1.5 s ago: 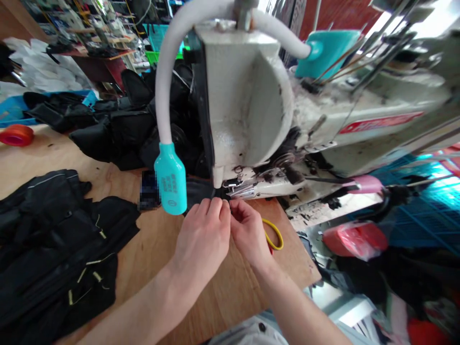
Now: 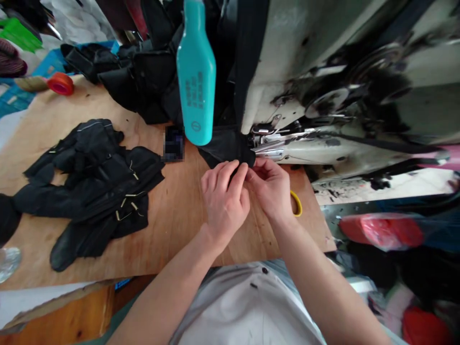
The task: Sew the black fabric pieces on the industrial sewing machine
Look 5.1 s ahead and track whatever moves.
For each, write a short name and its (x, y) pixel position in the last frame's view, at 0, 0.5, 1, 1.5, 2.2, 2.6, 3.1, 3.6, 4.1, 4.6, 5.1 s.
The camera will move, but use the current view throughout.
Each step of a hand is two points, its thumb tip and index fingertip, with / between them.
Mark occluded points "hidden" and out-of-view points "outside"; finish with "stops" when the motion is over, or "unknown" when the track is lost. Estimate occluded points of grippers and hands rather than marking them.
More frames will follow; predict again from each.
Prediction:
small black fabric pouch: (229, 150) (226, 146) (237, 144) (231, 148) (233, 150) (236, 147) (242, 160) (235, 148) (225, 147) (241, 156) (234, 151)
left hand: (240, 183)/(247, 166) (248, 169)/(255, 157) (246, 164)/(252, 158) (242, 178)/(251, 159) (247, 179)/(253, 160) (248, 172)/(256, 162) (247, 157)/(248, 153) (250, 174)/(256, 166) (253, 169)/(257, 162) (247, 172)/(257, 167) (251, 168)/(257, 164)
right hand: (244, 167)/(247, 166) (253, 165)/(251, 165) (248, 167)/(249, 169) (248, 163)/(250, 167) (248, 162)/(251, 166) (253, 166)/(252, 168) (244, 171)/(248, 169) (254, 171)/(251, 169) (252, 175)/(252, 166) (254, 182)/(251, 177) (255, 175)/(253, 170)

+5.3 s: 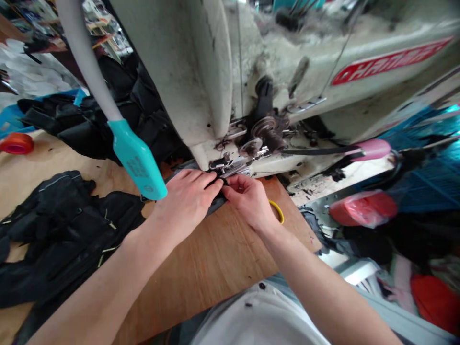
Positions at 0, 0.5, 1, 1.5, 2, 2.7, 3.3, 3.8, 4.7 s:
small black fabric pouch: (213, 190) (211, 186) (210, 185) (209, 190) (187, 168) (198, 189) (196, 181) (197, 178) (207, 180)
left hand: (211, 187)/(221, 181) (207, 182)/(214, 177) (204, 183)/(213, 177) (198, 182)/(212, 174) (204, 189)/(212, 180) (221, 204)/(223, 184) (223, 202)/(224, 185) (224, 203)/(231, 194) (214, 198)/(222, 188)
right hand: (222, 190)/(223, 189) (220, 184)/(223, 189) (219, 184)/(223, 188) (218, 182)/(223, 188) (218, 187)/(222, 190) (229, 200)/(225, 195) (224, 189)/(224, 188) (224, 200)/(226, 191) (221, 193)/(224, 191)

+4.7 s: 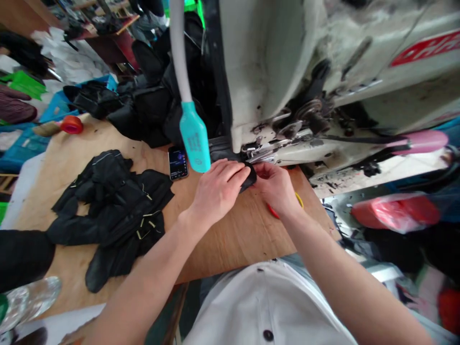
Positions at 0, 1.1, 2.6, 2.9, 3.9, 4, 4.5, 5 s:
small black fabric pouch: (234, 163) (228, 153) (236, 175) (237, 173) (220, 158) (229, 165) (236, 177) (239, 178)
left hand: (241, 179)/(248, 171) (245, 175)/(253, 173) (242, 171)/(249, 168) (241, 169)/(248, 165) (237, 166)/(245, 159) (236, 166)/(245, 161) (236, 167)/(244, 164) (239, 167)/(245, 166)

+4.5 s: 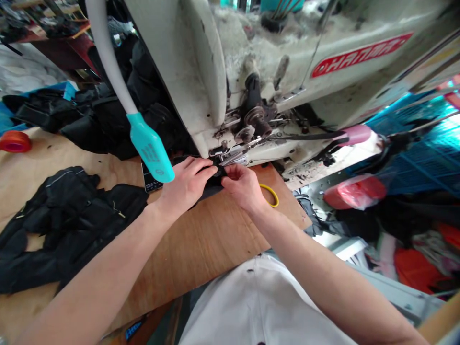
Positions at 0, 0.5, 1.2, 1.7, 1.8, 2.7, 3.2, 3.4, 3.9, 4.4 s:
small black fabric pouch: (211, 182) (214, 182) (211, 181) (216, 197) (219, 198) (212, 185) (207, 184) (207, 184) (211, 180) (210, 179)
left hand: (209, 172)/(217, 168) (213, 172)/(219, 170) (214, 173)/(216, 168) (219, 173)/(223, 170) (220, 174)/(224, 169) (211, 184)/(204, 171) (193, 178)/(189, 168) (192, 177)/(189, 168) (198, 183)/(190, 176) (198, 181)/(189, 175)
right hand: (223, 181)/(223, 177) (220, 177)/(220, 174) (224, 180)/(224, 176) (223, 177)/(221, 175) (223, 178)/(221, 175) (221, 176)/(223, 174) (217, 175)/(222, 178) (216, 176)/(223, 181) (219, 171)/(226, 174) (222, 182)/(228, 181)

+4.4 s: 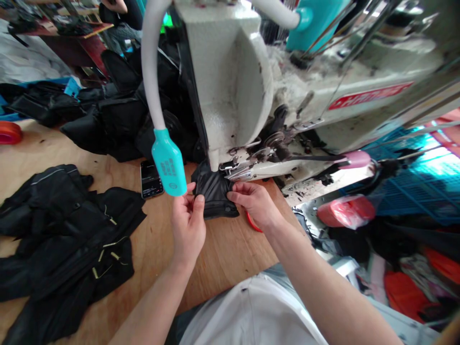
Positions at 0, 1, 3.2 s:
small black fabric pouch: (215, 192) (204, 176) hidden
scissors with red and yellow handles: (253, 220) (250, 206) (247, 198)
left hand: (203, 194)/(193, 185) (185, 168)/(176, 161) (101, 246)/(89, 233)
right hand: (227, 195)/(232, 194) (255, 209)/(250, 203) (242, 214)/(246, 206)

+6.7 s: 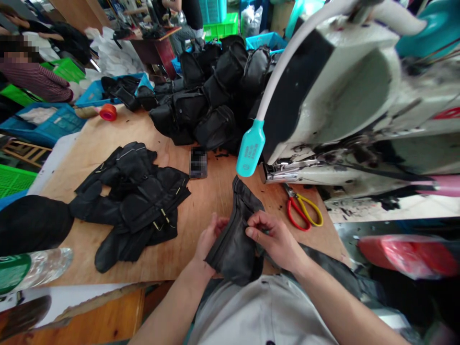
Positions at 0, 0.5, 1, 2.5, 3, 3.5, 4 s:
black fabric piece with strap: (239, 238) (247, 238) (250, 244) (265, 201) (267, 195) (266, 186) (270, 194)
right hand: (246, 228)/(251, 233) (254, 234)/(257, 238) (261, 222)/(261, 227) (272, 185)/(274, 197) (276, 174)/(274, 187) (275, 179)/(276, 186) (278, 201)/(278, 201)

